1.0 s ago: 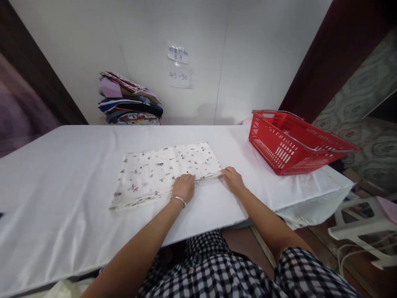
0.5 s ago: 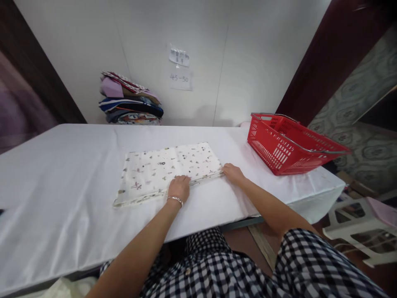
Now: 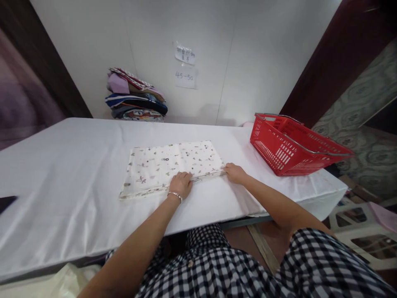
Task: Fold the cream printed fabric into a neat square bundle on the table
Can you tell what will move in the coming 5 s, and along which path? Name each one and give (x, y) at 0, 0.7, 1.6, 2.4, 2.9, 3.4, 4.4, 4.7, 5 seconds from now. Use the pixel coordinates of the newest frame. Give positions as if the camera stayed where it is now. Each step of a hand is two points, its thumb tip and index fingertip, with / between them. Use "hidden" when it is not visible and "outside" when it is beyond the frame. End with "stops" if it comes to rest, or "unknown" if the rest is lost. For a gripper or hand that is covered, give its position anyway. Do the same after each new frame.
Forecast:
left hand: (191, 180)/(192, 177) (195, 173)/(197, 173) (203, 174)/(204, 175) (193, 157)/(191, 151) (193, 146)/(190, 143) (193, 142)/(192, 145) (190, 151)/(186, 147) (198, 175)/(199, 166) (197, 182)/(201, 173)
right hand: (228, 173)/(224, 174) (215, 170)/(212, 170) (213, 173)/(209, 173) (210, 174)/(206, 176) (210, 175)/(206, 176) (211, 173)/(206, 175) (208, 175)/(204, 175) (208, 175)/(204, 175) (211, 175)/(208, 174)

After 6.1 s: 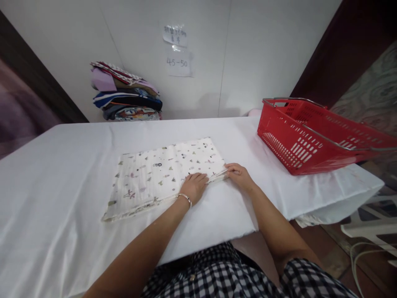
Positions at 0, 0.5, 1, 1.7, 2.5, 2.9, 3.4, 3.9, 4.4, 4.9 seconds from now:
left hand: (207, 184)/(210, 181) (206, 184)/(209, 179) (206, 185)/(210, 181) (205, 182)/(206, 181) (202, 181)/(205, 177) (203, 182)/(206, 181) (206, 185)/(207, 180) (205, 184)/(205, 184) (184, 195)/(185, 193) (118, 210)/(119, 218)
right hand: (228, 173)/(227, 174) (231, 169)/(231, 172) (228, 170)/(230, 172) (219, 179)/(215, 178) (213, 180)/(210, 182) (214, 182)/(211, 184) (215, 181)/(211, 179) (219, 179)/(214, 179) (219, 183)/(216, 180) (218, 176)/(220, 180)

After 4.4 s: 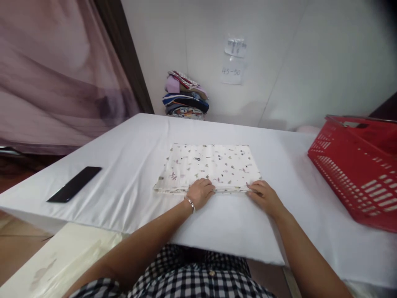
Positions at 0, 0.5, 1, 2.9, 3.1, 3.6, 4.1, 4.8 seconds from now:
cream printed fabric: (210, 166) (209, 168) (211, 168) (203, 175) (204, 174) (205, 173) (212, 174) (209, 173)
left hand: (214, 191)/(215, 190) (165, 184)/(163, 190) (169, 174)/(164, 171) (158, 182)/(161, 179) (159, 181)/(161, 178) (159, 180)/(160, 178) stops
right hand: (250, 193)/(247, 189) (251, 185)/(252, 191) (251, 177)/(258, 167) (247, 218)/(252, 203) (249, 215)/(258, 199) (228, 198)/(227, 188) (255, 177)/(258, 170) (251, 181)/(256, 173)

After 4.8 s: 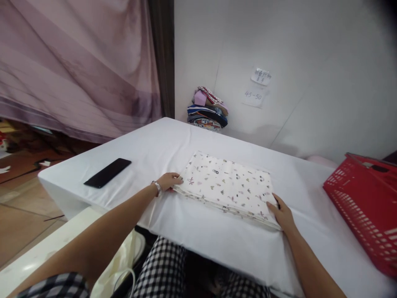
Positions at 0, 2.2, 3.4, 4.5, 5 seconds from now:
left hand: (184, 182)/(182, 181) (182, 188)/(176, 186) (206, 205)/(206, 202) (211, 208)/(211, 205) (212, 207)/(211, 206)
right hand: (268, 202)/(272, 194) (273, 210)/(277, 204) (228, 213)/(225, 209) stops

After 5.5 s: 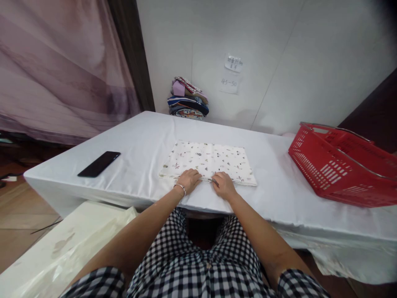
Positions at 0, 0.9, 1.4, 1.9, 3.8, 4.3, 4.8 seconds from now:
left hand: (201, 180)/(201, 178) (206, 181)/(207, 178) (210, 180)/(210, 178) (213, 178)/(212, 179) (213, 180)/(215, 178) stops
right hand: (213, 182)/(210, 179) (227, 183)/(223, 178) (226, 182)/(222, 178) (227, 180)/(223, 179) (257, 175)/(252, 171) (256, 187)/(251, 182) (254, 183)/(251, 182)

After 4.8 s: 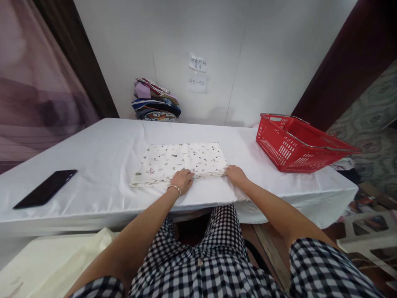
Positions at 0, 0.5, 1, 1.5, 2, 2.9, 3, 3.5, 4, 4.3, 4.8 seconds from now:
cream printed fabric: (182, 161) (185, 163) (190, 165) stops
left hand: (192, 180)/(194, 177) (193, 183)/(196, 180) (181, 186)/(184, 183) (128, 192)/(126, 191) (135, 187)/(136, 192) (134, 187)/(136, 189) (134, 187)/(136, 189) (135, 188)/(137, 190) (134, 187)/(137, 189) (135, 189)/(138, 188) (130, 185)/(136, 186)
right hand: (230, 173)/(227, 173) (233, 177)/(228, 175) (209, 188)/(206, 179) (209, 187)/(205, 180) (157, 186)/(152, 187) (142, 181)/(140, 185) (144, 180)/(141, 182) (140, 188)/(142, 190) (139, 188)/(141, 189) stops

